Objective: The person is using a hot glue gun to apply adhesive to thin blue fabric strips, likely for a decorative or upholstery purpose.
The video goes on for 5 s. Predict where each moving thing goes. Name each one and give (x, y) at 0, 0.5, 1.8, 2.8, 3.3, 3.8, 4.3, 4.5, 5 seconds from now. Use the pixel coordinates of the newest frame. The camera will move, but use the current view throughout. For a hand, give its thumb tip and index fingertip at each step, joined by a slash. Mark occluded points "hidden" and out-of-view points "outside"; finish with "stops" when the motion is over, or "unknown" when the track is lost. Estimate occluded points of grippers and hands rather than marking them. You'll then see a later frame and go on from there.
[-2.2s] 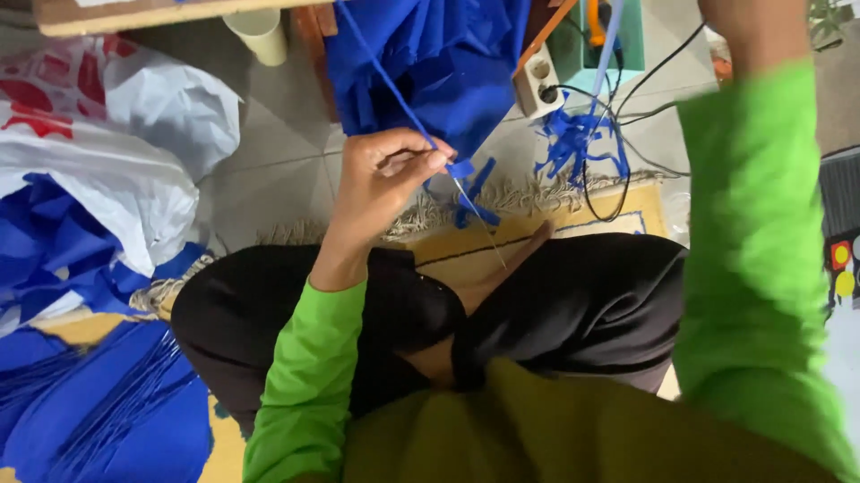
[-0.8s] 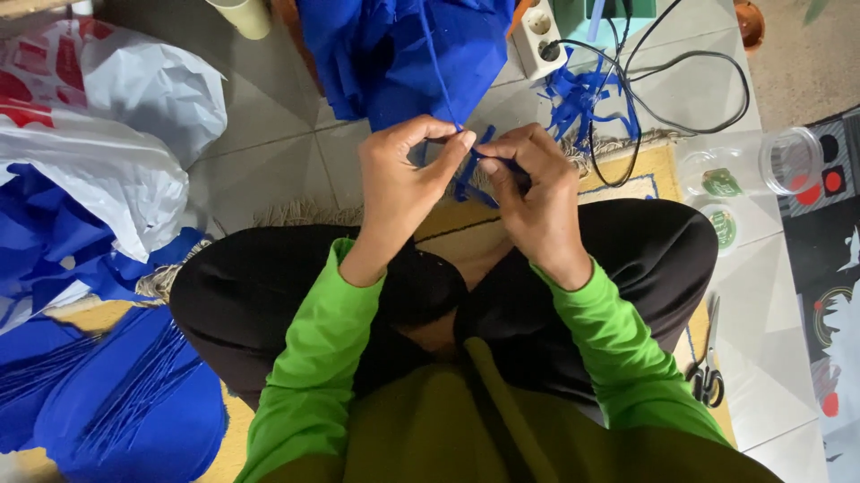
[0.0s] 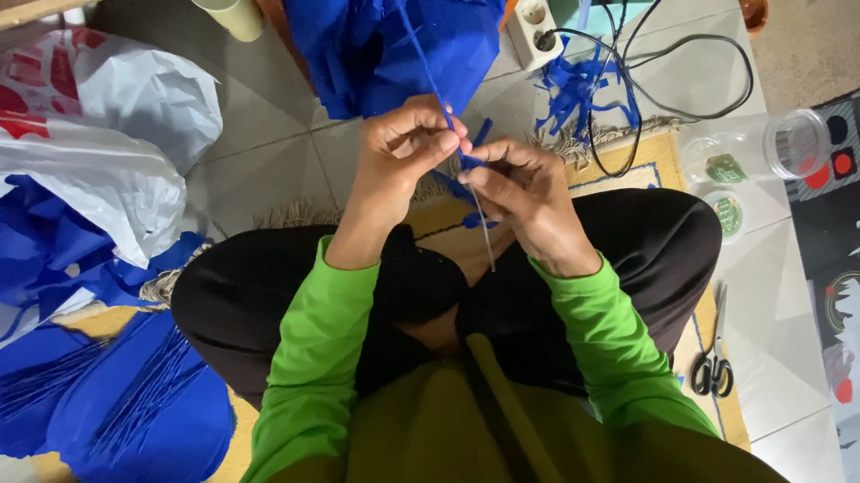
thin wire wrapped in blue fabric strip: (447, 118) (445, 122) (450, 112) (457, 123) (457, 125) (462, 112) (471, 127) (467, 126) (471, 118)
left hand: (467, 138)/(468, 131) (462, 139)/(460, 140) (465, 127)/(460, 135) (467, 140)/(472, 156) (469, 137)/(477, 151) (473, 128)/(469, 131) (475, 143)/(494, 148) (476, 142)/(480, 149) (481, 130)/(470, 146)
right hand: (469, 170)/(466, 164) (468, 159)/(462, 163) (476, 156)/(470, 155) (487, 164)/(473, 166) (480, 156)/(478, 164) (474, 155)/(479, 148) (479, 157)/(482, 165) (487, 157)/(481, 170) (481, 157)/(483, 161)

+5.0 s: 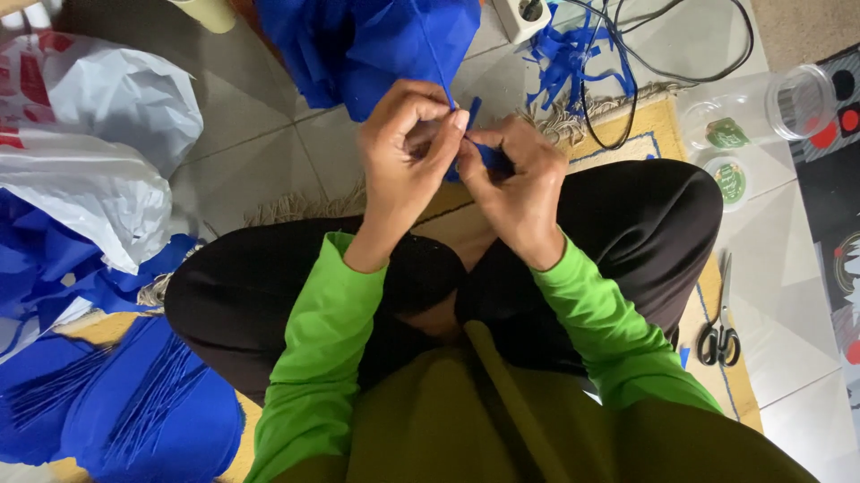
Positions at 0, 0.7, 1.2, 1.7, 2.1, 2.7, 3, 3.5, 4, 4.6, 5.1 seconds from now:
left hand: (459, 112)/(450, 129) (448, 122)/(460, 121) (458, 121)/(477, 121) (454, 131)/(465, 133) (459, 114)/(459, 115) (454, 140)/(471, 134) (452, 130)/(458, 131) (467, 115)/(444, 134) (453, 136)/(468, 137) (464, 118)/(462, 126) (460, 133)/(473, 135)
right hand: (462, 140)/(466, 144) (469, 142)/(461, 148) (465, 143)/(471, 158) (468, 145)/(462, 155) (467, 141)/(464, 141) (468, 150)/(466, 163) (473, 143)/(467, 156) (464, 146)/(468, 152) (465, 151)/(465, 166) (462, 143)/(465, 150) (470, 144)/(461, 163)

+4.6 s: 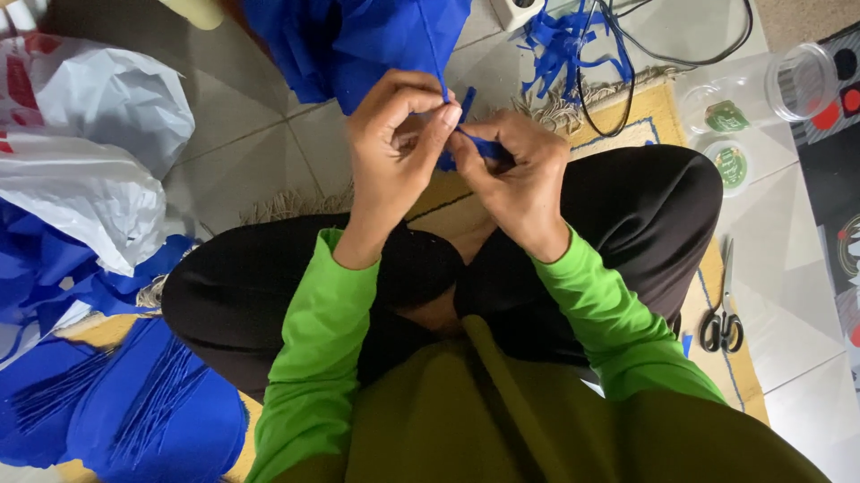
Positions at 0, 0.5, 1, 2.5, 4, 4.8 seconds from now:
thin wire wrapped in blue fabric strip: (445, 94) (440, 102) (445, 91) (440, 106) (444, 100) (460, 106)
left hand: (453, 107)/(452, 116) (449, 123)/(464, 125) (452, 106)/(460, 103) (454, 131)/(468, 133) (453, 118)/(452, 121) (454, 132)/(463, 122)

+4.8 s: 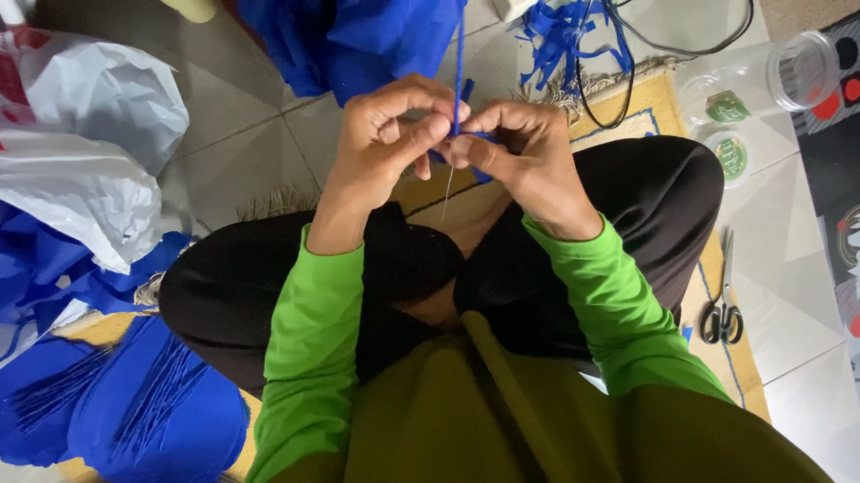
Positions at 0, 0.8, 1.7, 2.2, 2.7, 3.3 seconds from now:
thin wire wrapped in blue fabric strip: (457, 97) (440, 89) (454, 104) (439, 96) (450, 94) (427, 97)
left hand: (450, 123)/(460, 113) (451, 117)/(439, 121) (457, 133)/(467, 133) (451, 122)/(442, 132) (456, 119)/(464, 112) (422, 103)/(424, 92)
right hand: (450, 141)/(456, 147) (454, 137)/(448, 140) (457, 154)/(458, 160) (461, 138)/(454, 150) (455, 139)/(462, 148) (472, 112)/(470, 98)

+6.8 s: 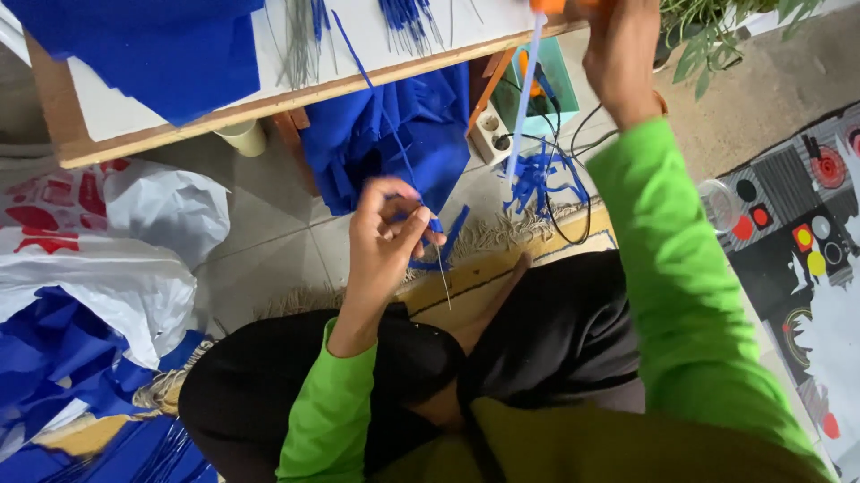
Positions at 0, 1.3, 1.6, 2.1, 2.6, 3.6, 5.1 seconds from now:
thin wire wrapped in blue fabric strip: (407, 166) (431, 187) (442, 194) (426, 186) (448, 194) (444, 197) (370, 187)
orange hot glue gun: hidden (468, 158) (486, 162) (626, 170) (535, 201) (541, 197) (546, 231)
left hand: (427, 210)/(414, 198) (462, 241)/(458, 240) (472, 245)/(468, 247) (451, 234)/(460, 223) (465, 233)/(437, 200) (456, 235)/(456, 235) (390, 197)/(386, 199)

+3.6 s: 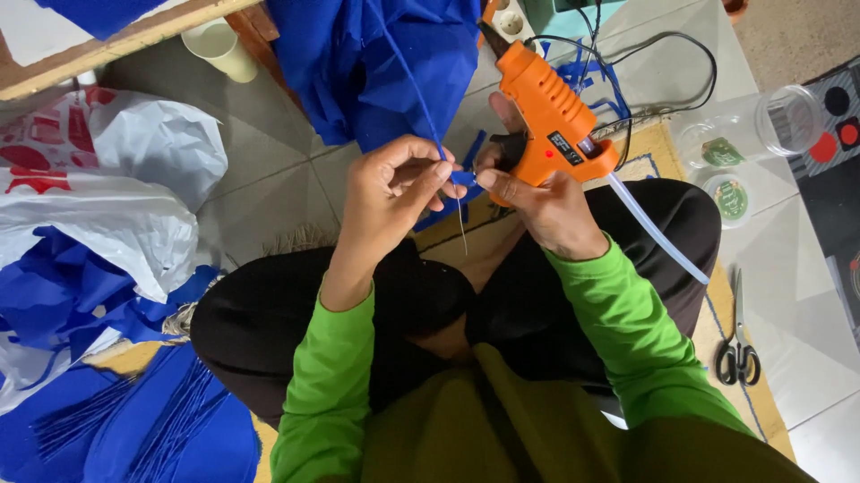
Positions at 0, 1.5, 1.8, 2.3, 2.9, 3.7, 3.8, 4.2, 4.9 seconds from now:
thin wire wrapped in blue fabric strip: (430, 121) (341, 111) (359, 120) (360, 123) stops
orange hot glue gun: (548, 115) (557, 160) (496, 173) (505, 169) stops
left hand: (448, 168)/(449, 167) (366, 123)/(361, 126) (376, 127)/(370, 134) (377, 127)/(370, 136) (386, 131)/(382, 140) stops
right hand: (462, 178)/(471, 159) (527, 198)/(549, 153) (482, 205)/(493, 198) (481, 207)/(502, 175) (477, 212)/(494, 181) (479, 209)/(500, 174) (477, 207)/(497, 160) stops

